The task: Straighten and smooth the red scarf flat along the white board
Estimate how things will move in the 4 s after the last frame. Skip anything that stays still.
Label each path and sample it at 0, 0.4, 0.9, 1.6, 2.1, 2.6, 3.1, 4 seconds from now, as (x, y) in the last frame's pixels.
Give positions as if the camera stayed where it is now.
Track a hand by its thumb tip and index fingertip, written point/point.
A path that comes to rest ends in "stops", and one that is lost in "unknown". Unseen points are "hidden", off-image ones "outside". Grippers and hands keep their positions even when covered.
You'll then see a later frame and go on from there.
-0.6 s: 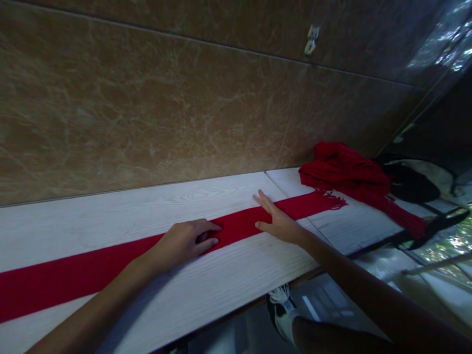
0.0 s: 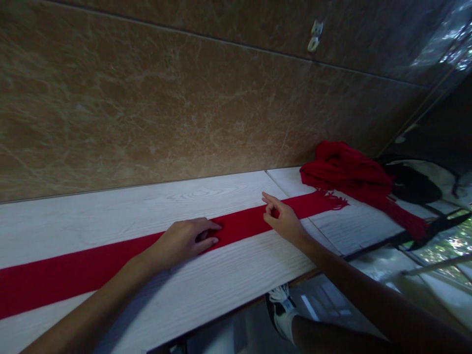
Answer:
long red fringed scarf: (151, 247) (151, 247) (151, 247) (158, 245) (158, 245) (156, 250) (152, 252) (163, 246)
left hand: (217, 238)/(220, 230) (217, 239)/(221, 230) (216, 239)/(221, 230) (221, 244)/(221, 217) (221, 244)/(221, 217) (222, 250)/(221, 222) (225, 252)/(226, 221) (224, 253)/(230, 223)
right hand: (263, 215)/(257, 195) (264, 217)/(267, 185) (256, 218)/(249, 199) (253, 223)/(247, 208) (253, 225)/(247, 209) (255, 229)/(248, 213) (250, 238)/(246, 217) (274, 222)/(269, 206)

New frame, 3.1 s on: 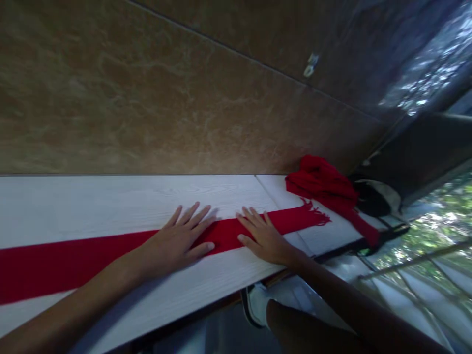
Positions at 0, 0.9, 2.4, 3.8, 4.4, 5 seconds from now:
long red fringed scarf: (133, 246) (145, 240) (143, 240) (135, 241) (131, 244) (119, 250)
right hand: (238, 235)/(235, 215) (261, 222)/(257, 208) (290, 200)/(289, 191) (262, 214)/(258, 194) (231, 233)/(228, 208) (220, 235)/(219, 211)

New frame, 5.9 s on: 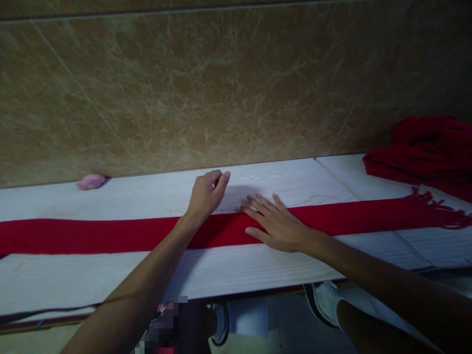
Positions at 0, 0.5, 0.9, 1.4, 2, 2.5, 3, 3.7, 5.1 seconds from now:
long red fringed scarf: (214, 230) (224, 229) (247, 232) (234, 233) (224, 234) (207, 235) (207, 236) (234, 234) (208, 238)
left hand: (227, 174)/(221, 189) (238, 185)/(224, 199) (241, 190)/(228, 203) (239, 180)/(230, 199) (229, 172)/(220, 192) (224, 167)/(216, 189) (220, 166)/(211, 188) (229, 172)/(217, 192) (223, 168)/(214, 188)
right hand: (244, 232)/(240, 208) (268, 230)/(259, 207) (300, 228)/(284, 207) (269, 228)/(258, 203) (237, 239)/(234, 214) (207, 238)/(206, 213) (212, 241)/(210, 214) (279, 234)/(263, 211) (212, 239)/(210, 212)

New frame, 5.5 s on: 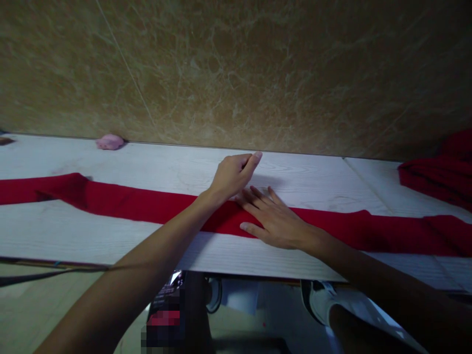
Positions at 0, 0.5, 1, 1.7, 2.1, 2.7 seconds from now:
long red fringed scarf: (229, 218) (241, 220) (227, 218) (219, 217) (215, 219) (225, 218)
left hand: (261, 153)/(245, 173) (267, 164)/(251, 181) (260, 148)/(241, 169) (254, 142)/(244, 166) (254, 143)/(245, 167) (255, 147)/(245, 169)
right hand: (238, 227)/(235, 200) (268, 231)/(260, 204) (232, 226)/(232, 197) (218, 222)/(218, 197) (218, 224)/(218, 199) (241, 222)/(235, 198)

